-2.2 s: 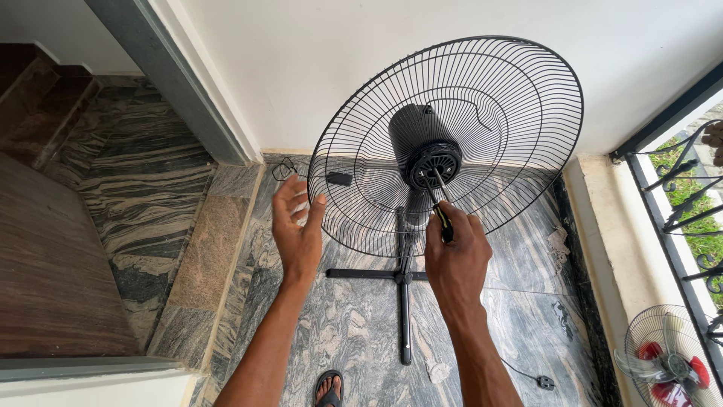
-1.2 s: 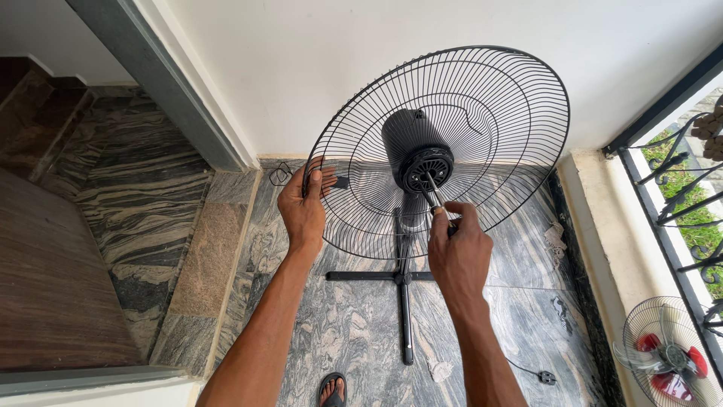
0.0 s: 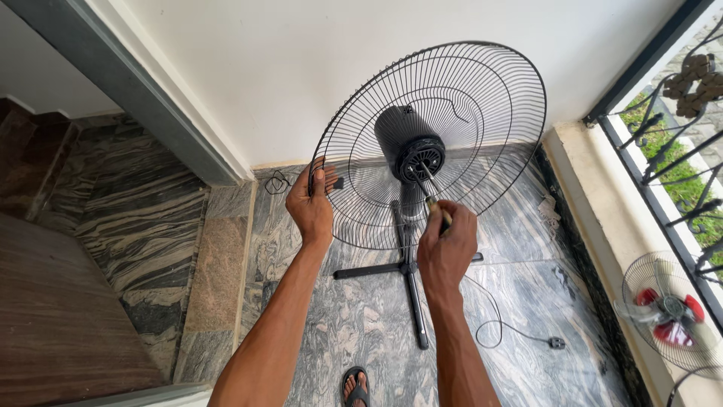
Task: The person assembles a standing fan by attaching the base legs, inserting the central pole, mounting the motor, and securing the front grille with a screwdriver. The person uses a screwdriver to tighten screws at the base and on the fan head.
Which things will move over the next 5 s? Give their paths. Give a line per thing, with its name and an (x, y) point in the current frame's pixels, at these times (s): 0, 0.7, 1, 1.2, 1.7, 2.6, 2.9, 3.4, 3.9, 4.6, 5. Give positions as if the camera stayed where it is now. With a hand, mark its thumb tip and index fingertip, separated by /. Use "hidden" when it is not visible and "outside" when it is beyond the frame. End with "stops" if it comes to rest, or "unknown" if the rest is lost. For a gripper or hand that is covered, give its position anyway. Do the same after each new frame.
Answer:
black standing fan with wire grille: (421, 158) (424, 168) (427, 170) (424, 171) (422, 171) (423, 170) (422, 169) (419, 167) (415, 167) (414, 172) (418, 177)
right hand: (435, 208)/(441, 209) (437, 211)/(448, 207) (432, 221)/(442, 212) (431, 220)/(443, 212) (433, 214)/(443, 208) (434, 213)/(449, 207) (431, 211)/(448, 206) (441, 204)/(456, 200) (429, 208)/(440, 207) (432, 213)/(446, 211) (433, 216)/(445, 214)

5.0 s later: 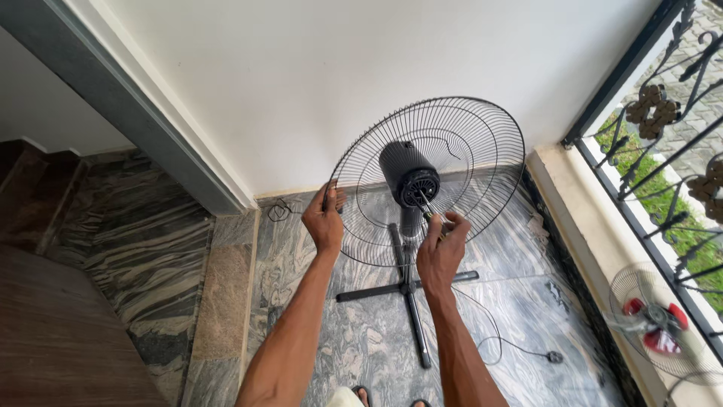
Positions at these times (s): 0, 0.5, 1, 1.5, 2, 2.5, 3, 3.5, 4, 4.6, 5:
black and yellow screwdriver: (433, 216) (435, 208) (428, 208) (427, 205) (411, 209) (426, 203) (427, 202) (420, 198) (421, 196) (431, 220) (445, 215)
black standing fan with wire grille: (419, 185) (417, 176) (416, 173) (416, 176) (417, 170) (420, 170) (416, 174) (409, 168) (404, 168) (399, 169) (403, 175)
left hand: (333, 189)/(333, 179) (333, 188)/(333, 179) (332, 179)/(334, 171) (329, 177)/(331, 169) (332, 171)/(334, 163) (334, 170)/(336, 164) (331, 171)/(335, 163) (325, 171)/(330, 163) (321, 172)/(324, 166) (315, 174)/(317, 167) (321, 177)/(316, 167)
right hand: (436, 218)/(446, 215) (433, 211)/(449, 206) (428, 213)/(438, 209) (431, 205)/(438, 206) (407, 211)/(414, 204) (426, 201)/(430, 204) (426, 199)/(429, 199) (422, 197)/(422, 199) (422, 190)/(427, 193) (434, 220)/(433, 216) (446, 217)/(448, 213)

